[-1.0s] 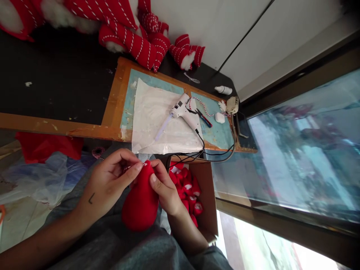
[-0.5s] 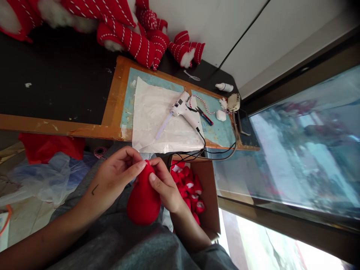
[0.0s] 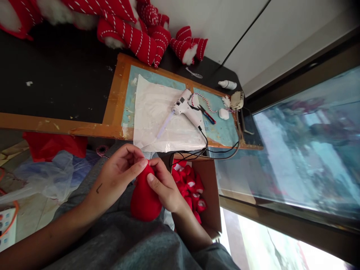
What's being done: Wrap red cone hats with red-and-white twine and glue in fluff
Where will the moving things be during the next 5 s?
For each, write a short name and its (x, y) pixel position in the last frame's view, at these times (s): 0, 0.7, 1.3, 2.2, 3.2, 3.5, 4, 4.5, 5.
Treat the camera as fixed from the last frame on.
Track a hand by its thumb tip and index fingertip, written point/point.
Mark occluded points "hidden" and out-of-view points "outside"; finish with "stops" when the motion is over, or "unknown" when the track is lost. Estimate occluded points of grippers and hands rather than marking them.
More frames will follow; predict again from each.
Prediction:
red stuffed cone hat: (145, 197) (144, 198) (140, 201) (146, 191) (142, 189) (141, 188) (140, 190) (143, 183) (135, 181)
red-and-white twine: (147, 162) (140, 169) (134, 173) (146, 166) (141, 162) (139, 162) (141, 162) (138, 159) (136, 162)
left hand: (148, 159)/(142, 158) (146, 158)/(143, 158) (142, 183)/(139, 173) (143, 168)/(141, 169) (147, 164)/(148, 157) (144, 162)/(146, 148) (144, 163)/(147, 159) (143, 165)/(145, 152) (141, 165)/(143, 161)
right hand: (146, 174)/(143, 169) (140, 176)/(140, 172) (134, 189)/(148, 167) (148, 170)/(153, 164) (143, 174)/(141, 163) (141, 175)/(140, 163) (138, 175)/(138, 159) (146, 170)/(143, 166) (129, 189)/(140, 163)

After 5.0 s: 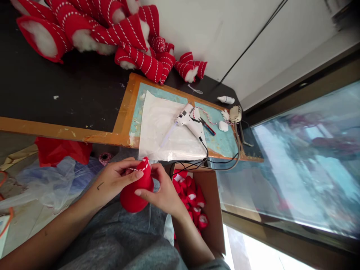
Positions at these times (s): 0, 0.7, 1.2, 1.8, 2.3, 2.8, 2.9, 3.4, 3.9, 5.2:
red stuffed cone hat: (138, 187) (146, 190) (145, 195) (145, 192) (142, 190) (142, 192) (139, 184) (141, 193) (140, 179) hidden
red-and-white twine: (141, 169) (140, 164) (138, 169) (137, 171) (138, 168) (140, 169) (137, 166) (136, 168) (134, 161) (128, 159)
left hand: (145, 172)/(147, 168) (142, 168)/(146, 160) (148, 172)/(152, 168) (142, 172)/(149, 169) (140, 165)/(147, 165) (141, 167)/(148, 168) (139, 163)/(144, 163) (136, 166)/(146, 166) (136, 160)/(141, 158) (137, 161)/(143, 161)
right hand: (133, 195)/(144, 170) (141, 178)/(147, 172) (148, 177)/(138, 176) (149, 177)/(142, 175) (144, 180)/(140, 176) (150, 179)/(138, 175) (139, 191)/(143, 166) (147, 182)/(136, 177) (149, 177)/(139, 169) unknown

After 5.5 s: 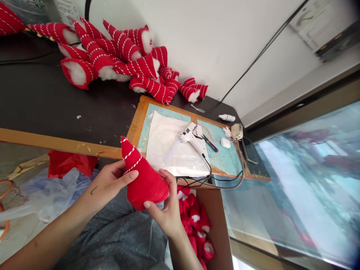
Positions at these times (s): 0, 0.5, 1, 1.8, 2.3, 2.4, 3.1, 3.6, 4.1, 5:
red stuffed cone hat: (144, 180) (143, 179) (147, 182) (146, 181) (148, 185) (150, 186) (146, 174) (144, 171) (150, 170) (147, 173)
red-and-white twine: (131, 168) (134, 167) (138, 171) (137, 172) (139, 174) (140, 176) (138, 170) (137, 170) (140, 170) (139, 174)
left hand: (141, 170)/(142, 168) (138, 168)/(143, 165) (140, 172)/(145, 170) (143, 172)/(147, 169) (143, 174)/(148, 172) (144, 174)/(148, 173) (141, 168)/(144, 161) (141, 168)/(146, 164) stops
right hand: (145, 204)/(158, 171) (158, 197)/(160, 168) (166, 181)/(157, 168) (162, 178)/(153, 170) (162, 178)/(148, 176) (162, 176)/(147, 177) (159, 185)/(154, 172) (170, 175)/(150, 166) (157, 181)/(154, 167) (166, 172)/(150, 163)

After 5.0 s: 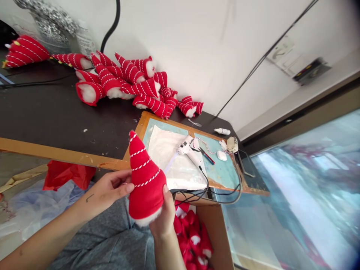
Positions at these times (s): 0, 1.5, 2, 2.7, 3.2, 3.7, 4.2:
red stuffed cone hat: (146, 184) (147, 176) (150, 179) (151, 181) (149, 189) (147, 191) (149, 195)
red-and-white twine: (138, 185) (138, 178) (138, 185) (141, 191) (136, 194) (137, 195) (141, 202)
left hand: (138, 181)/(143, 177) (139, 177)/(139, 172) (138, 179)/(138, 173) (140, 183)/(140, 174) (140, 182)/(138, 183) (138, 187)/(133, 191) (140, 192)/(135, 194)
right hand: (164, 183)/(149, 174) (160, 181)/(152, 172) (155, 190)/(154, 170) (145, 198)/(155, 170) (150, 205)/(156, 171) (153, 201)/(150, 177) (156, 199)/(151, 178)

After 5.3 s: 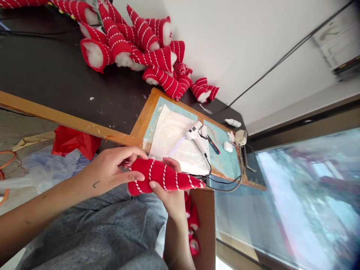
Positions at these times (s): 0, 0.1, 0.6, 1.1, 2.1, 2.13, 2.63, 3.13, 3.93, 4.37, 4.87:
red stuffed cone hat: (159, 176) (160, 176) (156, 183) (156, 186) (163, 170) (163, 170) (159, 171) (150, 163) (156, 142) (164, 135) (158, 121)
red-and-white twine: (136, 183) (136, 177) (130, 175) (138, 174) (138, 174) (138, 175) (141, 171) (127, 166) (133, 152) (140, 145) (135, 129)
left hand: (143, 169)/(143, 161) (134, 166)/(144, 155) (130, 164)/(122, 172) (141, 164)/(132, 166) (133, 167)/(126, 173) (134, 167)/(127, 173) (142, 158)/(137, 162) (130, 157)/(127, 154) (136, 149)/(132, 148) (142, 133)/(130, 138) (137, 114)/(125, 117)
right hand: (147, 182)/(163, 161) (149, 181)/(164, 163) (143, 190)/(152, 169) (150, 187)/(161, 162) (149, 175)/(160, 164) (148, 175)/(160, 164) (144, 178)/(154, 165) (145, 194)/(163, 156) (166, 148)/(154, 136) (167, 140)/(158, 127) (153, 137)/(153, 117)

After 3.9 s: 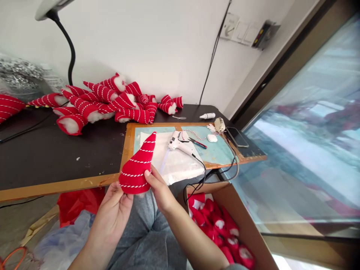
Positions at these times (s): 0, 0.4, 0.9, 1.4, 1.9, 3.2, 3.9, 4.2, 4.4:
red stuffed cone hat: (138, 168) (140, 160) (131, 152) (128, 157) (126, 161) (135, 168) stops
red-and-white twine: (125, 185) (125, 177) (117, 166) (114, 170) (110, 175) (113, 174) (108, 177) (109, 177) (94, 176)
black and red thread snips: (199, 143) (199, 143) (199, 143) (197, 142) (207, 135) (134, 190) (115, 181) (114, 181) (111, 186)
left hand: (127, 181)/(122, 183) (122, 167)/(115, 175) (114, 154)/(106, 161) unknown
right hand: (144, 169)/(137, 163) (139, 163)/(136, 155) (126, 166)/(127, 150) (200, 145)/(200, 140) (206, 140)/(207, 137) (129, 193)/(123, 201) (115, 177)/(113, 196) (115, 177)/(112, 195) (110, 182)/(108, 202)

